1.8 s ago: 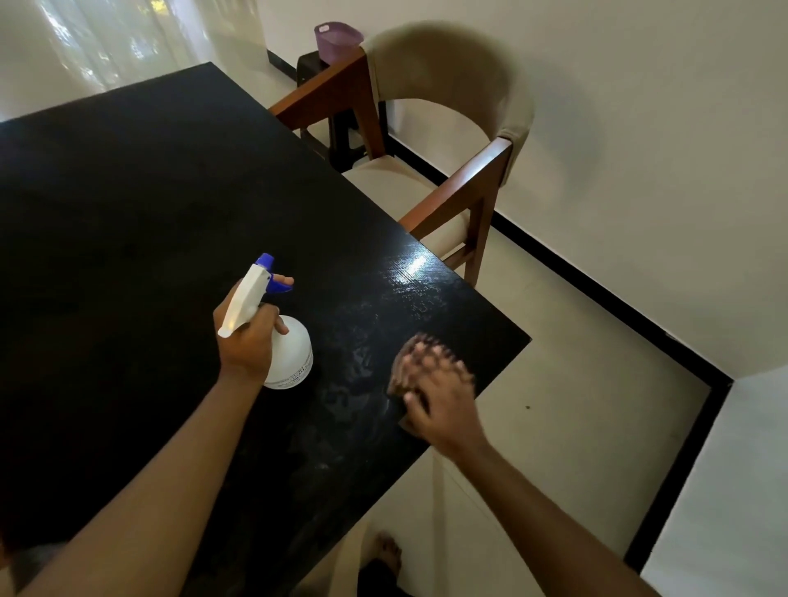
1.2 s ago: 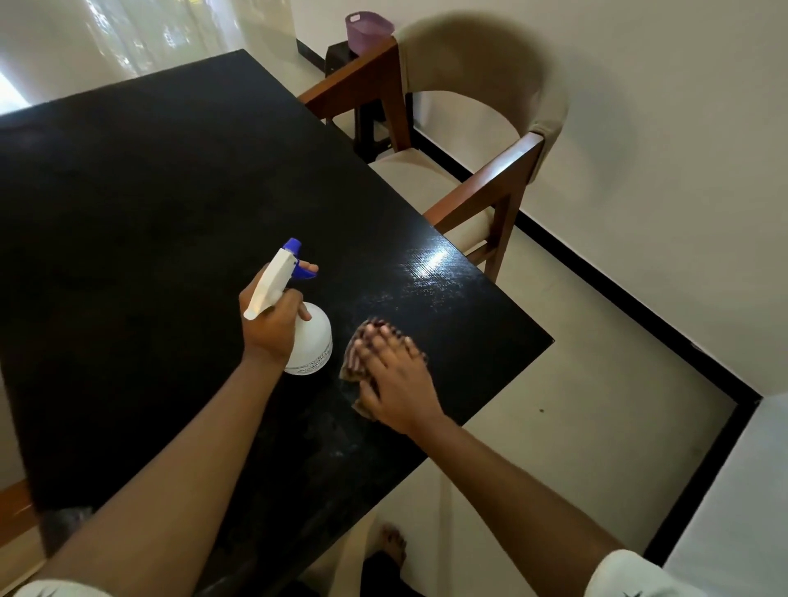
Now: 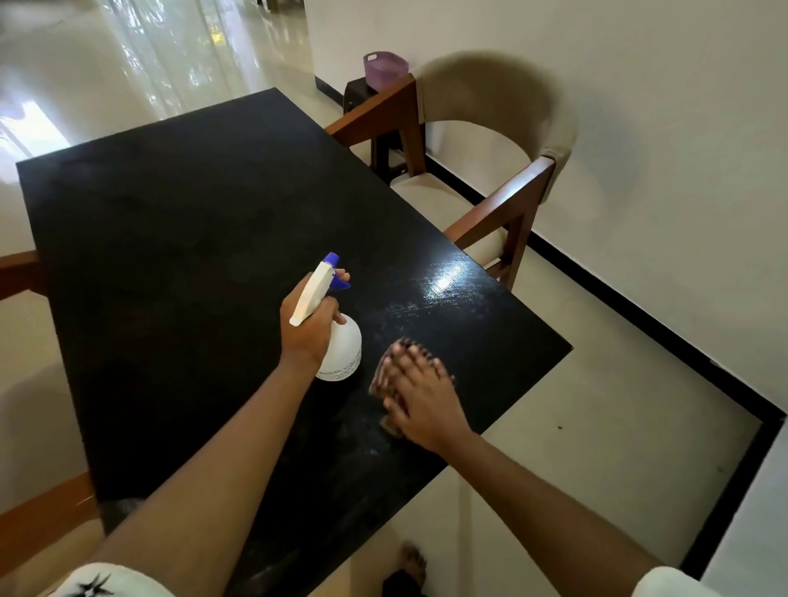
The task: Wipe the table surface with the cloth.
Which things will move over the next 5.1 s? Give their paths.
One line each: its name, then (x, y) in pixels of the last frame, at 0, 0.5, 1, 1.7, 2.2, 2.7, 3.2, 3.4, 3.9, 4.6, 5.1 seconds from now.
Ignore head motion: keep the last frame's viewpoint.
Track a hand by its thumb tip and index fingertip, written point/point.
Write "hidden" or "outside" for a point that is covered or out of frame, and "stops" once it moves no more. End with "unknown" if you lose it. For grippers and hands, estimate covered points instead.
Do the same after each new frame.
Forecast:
white spray bottle with blue nozzle: (331, 326) (258, 348) (198, 356) (181, 362) (183, 443) outside outside outside outside outside outside
checkered cloth: (396, 379) (418, 355) (440, 300) (363, 365) (419, 362) (426, 379) (412, 400) (275, 478) (276, 443) (228, 513) (223, 555)
left hand: (331, 302)/(341, 273) (253, 321)/(243, 289) (186, 331)/(179, 298) (177, 336)/(176, 300) (185, 385)/(168, 363) (215, 590)/(231, 556) outside outside outside outside outside
right hand: (389, 395)/(389, 358) (403, 368)/(417, 336) (418, 300)/(441, 279) (350, 383)/(364, 348) (406, 380)/(421, 350) (414, 390)/(429, 356) (392, 403)/(415, 364) (262, 498)/(270, 440) (257, 453)/(273, 406) (221, 539)/(218, 478) (200, 580)/(221, 514)

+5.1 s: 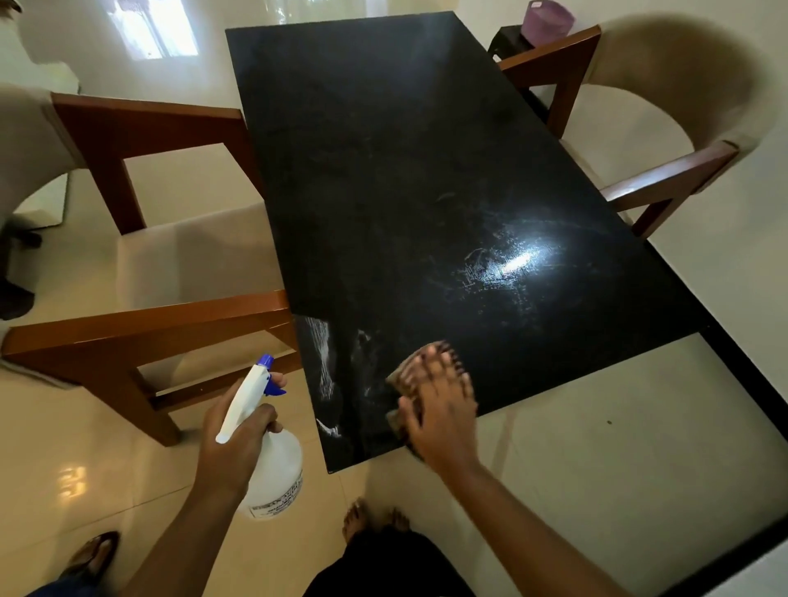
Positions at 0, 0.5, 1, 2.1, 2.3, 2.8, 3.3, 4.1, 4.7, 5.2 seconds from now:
white spray bottle with blue nozzle: (266, 448) (274, 448) (308, 488) (212, 409) (212, 399) (195, 396) (216, 424) (215, 398) (281, 379) (504, 335)
checkered cloth: (421, 386) (487, 370) (517, 342) (323, 318) (347, 384) (320, 355) (393, 404) (344, 437) (474, 379) (600, 381)
left hand: (274, 406)/(250, 379) (285, 410)/(263, 386) (340, 425)/(341, 418) (236, 362)/(239, 336) (236, 355)/(241, 338) (217, 353)/(222, 332) (243, 380)/(245, 359) (234, 354)/(252, 327) (300, 331)/(320, 300) (520, 296)/(536, 269)
right hand: (406, 396)/(419, 360) (471, 372)/(489, 348) (505, 335)/(526, 315) (306, 327)/(326, 293) (327, 401)/(353, 360) (292, 371)/(323, 332) (370, 408)/(400, 380) (328, 454)/(344, 415) (468, 368)/(490, 351) (619, 371)/(602, 366)

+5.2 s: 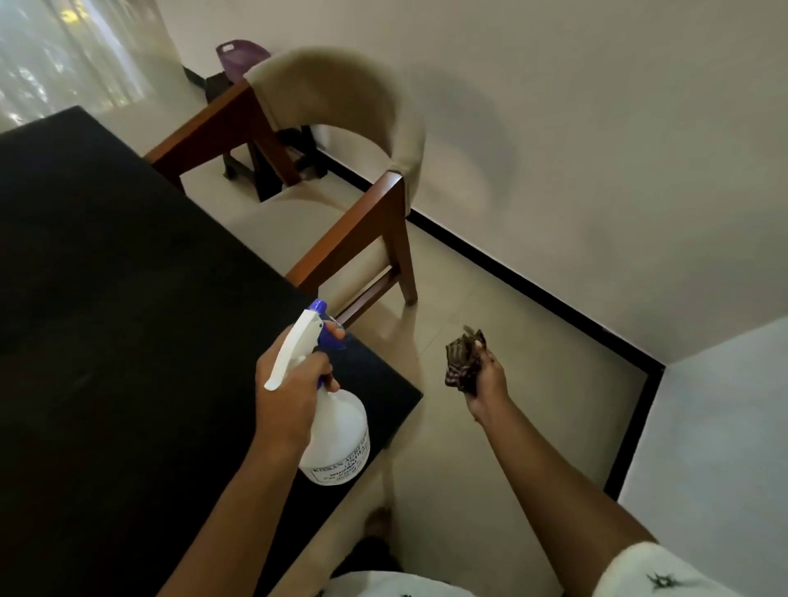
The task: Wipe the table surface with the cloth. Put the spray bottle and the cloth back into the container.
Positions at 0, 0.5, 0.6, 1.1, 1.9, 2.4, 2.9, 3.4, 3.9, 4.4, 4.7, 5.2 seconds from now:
white spray bottle with blue nozzle: (326, 406) (503, 250) (509, 237) (582, 117) outside outside outside outside outside outside outside outside
checkered cloth: (464, 362) (562, 245) (557, 236) (586, 144) outside outside outside (334, 30) (283, 36) (223, 0) outside outside
left hand: (326, 356)/(326, 322) (502, 225)/(516, 199) (508, 210)/(512, 188) (580, 101)/(588, 75) outside outside outside outside outside outside outside outside
right hand: (473, 347)/(462, 346) (589, 218)/(556, 229) (571, 213)/(550, 223) (595, 129)/(588, 127) outside outside outside outside/(327, 14) (276, 12)/(277, 17) outside outside outside

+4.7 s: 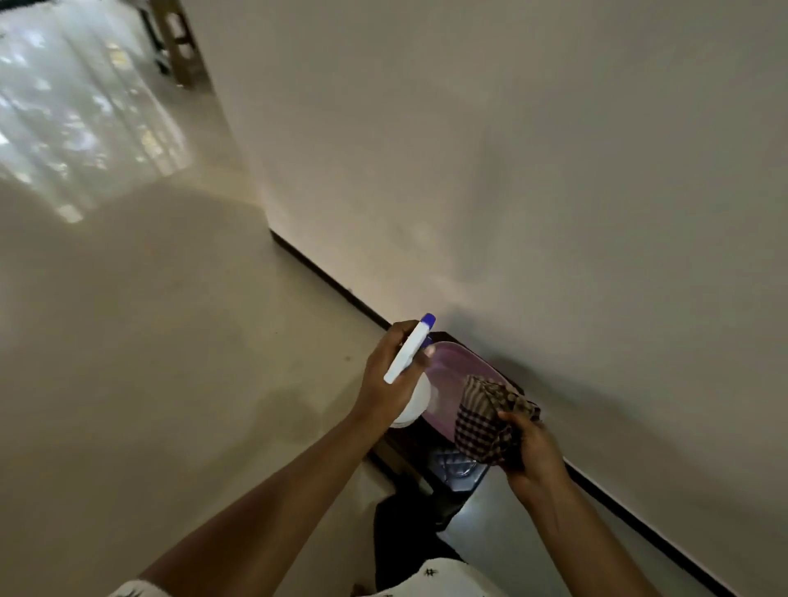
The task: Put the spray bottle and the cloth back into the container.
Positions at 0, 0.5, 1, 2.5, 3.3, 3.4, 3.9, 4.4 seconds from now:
white spray bottle with blue nozzle: (409, 379) (531, 366) (602, 388) (594, 399) stops
checkered cloth: (492, 421) (570, 450) (594, 464) (605, 427) (597, 447) (608, 465) (594, 450) (589, 440)
left hand: (427, 352)/(427, 332) (556, 365)/(555, 346) (633, 400)/(633, 382) (627, 415)/(620, 440) (585, 410)/(590, 420) (590, 382)/(592, 393) (611, 374)/(619, 386) (563, 377)/(579, 384)
right hand: (496, 418)/(493, 403) (577, 446)/(585, 434) (608, 465)/(613, 458) (619, 421)/(634, 426) (629, 435)/(628, 447) (631, 445)/(637, 455) (615, 449)/(618, 447) (592, 472)/(607, 492)

